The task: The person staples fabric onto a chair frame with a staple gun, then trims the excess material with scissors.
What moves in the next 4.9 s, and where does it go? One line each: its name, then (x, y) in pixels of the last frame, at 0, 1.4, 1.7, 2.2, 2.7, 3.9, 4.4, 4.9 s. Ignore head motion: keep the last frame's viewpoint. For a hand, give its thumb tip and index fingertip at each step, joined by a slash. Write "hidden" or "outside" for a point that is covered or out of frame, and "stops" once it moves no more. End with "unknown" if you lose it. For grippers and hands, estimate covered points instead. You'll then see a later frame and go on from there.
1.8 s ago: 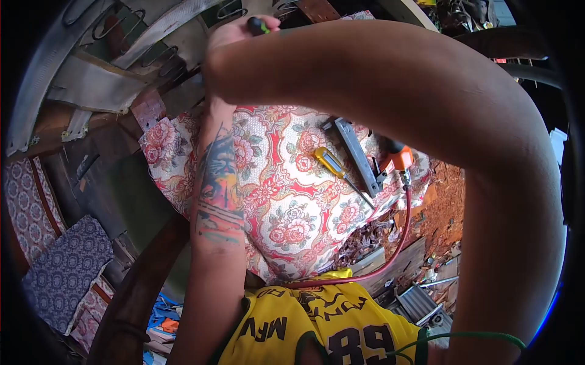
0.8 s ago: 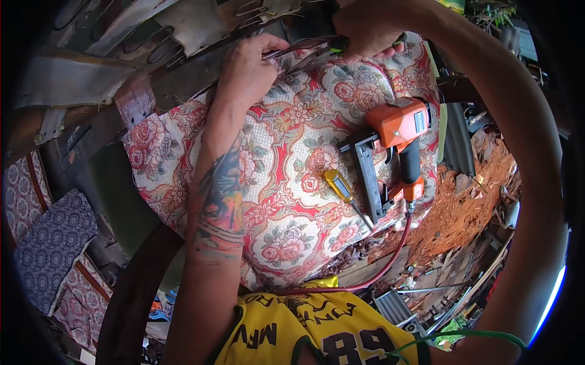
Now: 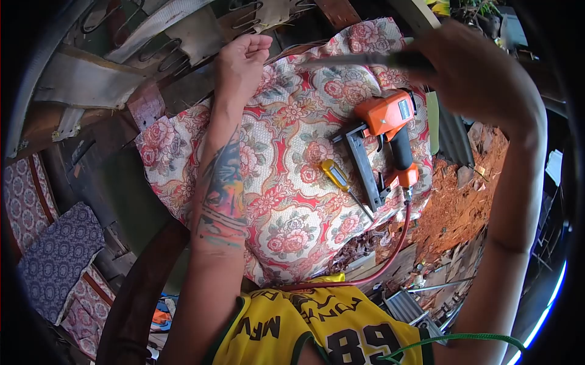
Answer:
orange pneumatic staple gun: (388, 126) (388, 126) (388, 126) (388, 126) (387, 123) (334, 48) (308, 55) (312, 55)
green and black long-nose pliers: (379, 60) (290, 223) stops
red and white floral fabric: (283, 155) (294, 138) (291, 142) (302, 151) (286, 150) (275, 153) stops
left hand: (267, 49)/(267, 39) (266, 63)/(273, 56) (281, 78)/(285, 73) (269, 63)/(259, 57) (279, 59)/(272, 60) (271, 67)/(274, 60) (274, 63)/(269, 68) (274, 68)/(273, 63)
right hand: (419, 67)/(414, 51) (386, 168)/(396, 149) (364, 169)/(378, 145) (389, 168)/(411, 155) (390, 158)/(398, 138) (340, 79)/(346, 80) (292, 68)/(303, 61) (299, 70)/(314, 72)

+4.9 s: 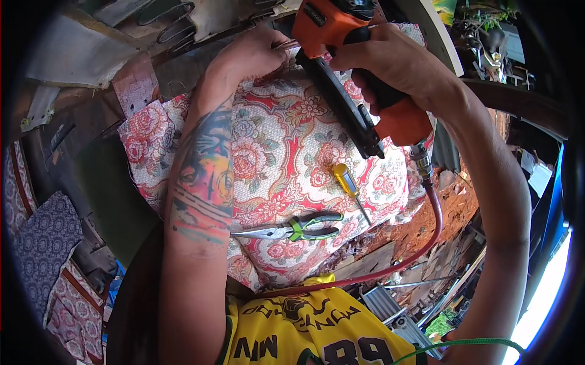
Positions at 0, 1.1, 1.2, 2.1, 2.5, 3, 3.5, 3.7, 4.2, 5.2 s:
orange pneumatic staple gun: (349, 50) (344, 52) (344, 54) (342, 45) (339, 46) (331, 56) (328, 54) (329, 55) (421, 49) (415, 55)
left hand: (288, 56)/(285, 51) (288, 55)/(287, 50) (287, 56)/(286, 51) (287, 55)/(284, 50) (286, 55)/(286, 47) (285, 53)/(288, 51) (287, 54)/(288, 55) (287, 55)/(288, 55) (299, 54)/(294, 48) (313, 56)/(303, 41)
right hand: (334, 64)/(345, 69) (330, 68)/(340, 76) (328, 69)/(338, 77) (318, 58)/(331, 59) (313, 61)/(325, 56) (302, 68)/(318, 79) (295, 65)/(322, 83) (298, 67)/(322, 82) (405, 62)/(408, 72) (400, 70)/(406, 86)

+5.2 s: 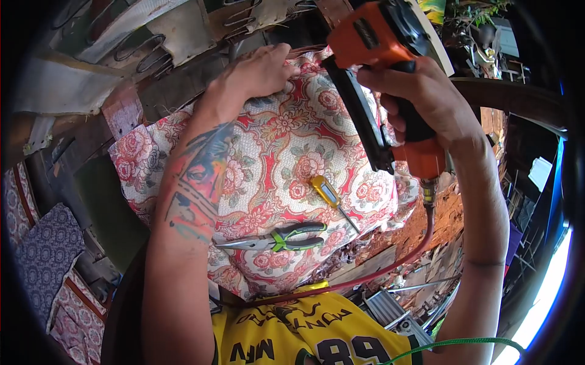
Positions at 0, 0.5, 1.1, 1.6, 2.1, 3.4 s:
orange pneumatic staple gun: (382, 60) (335, 56) (327, 58) (316, 67) (345, 57) (408, 164)
left hand: (292, 69)/(282, 54) (294, 63)/(288, 59) (291, 62)/(283, 65) (294, 61)/(296, 55) (287, 63)/(291, 56) (307, 65)/(301, 51)
right hand: (365, 79)/(376, 93) (308, 65)/(328, 71) (295, 69)/(314, 71) (284, 81)/(302, 87) (313, 59)/(332, 73) (388, 180)/(391, 164)

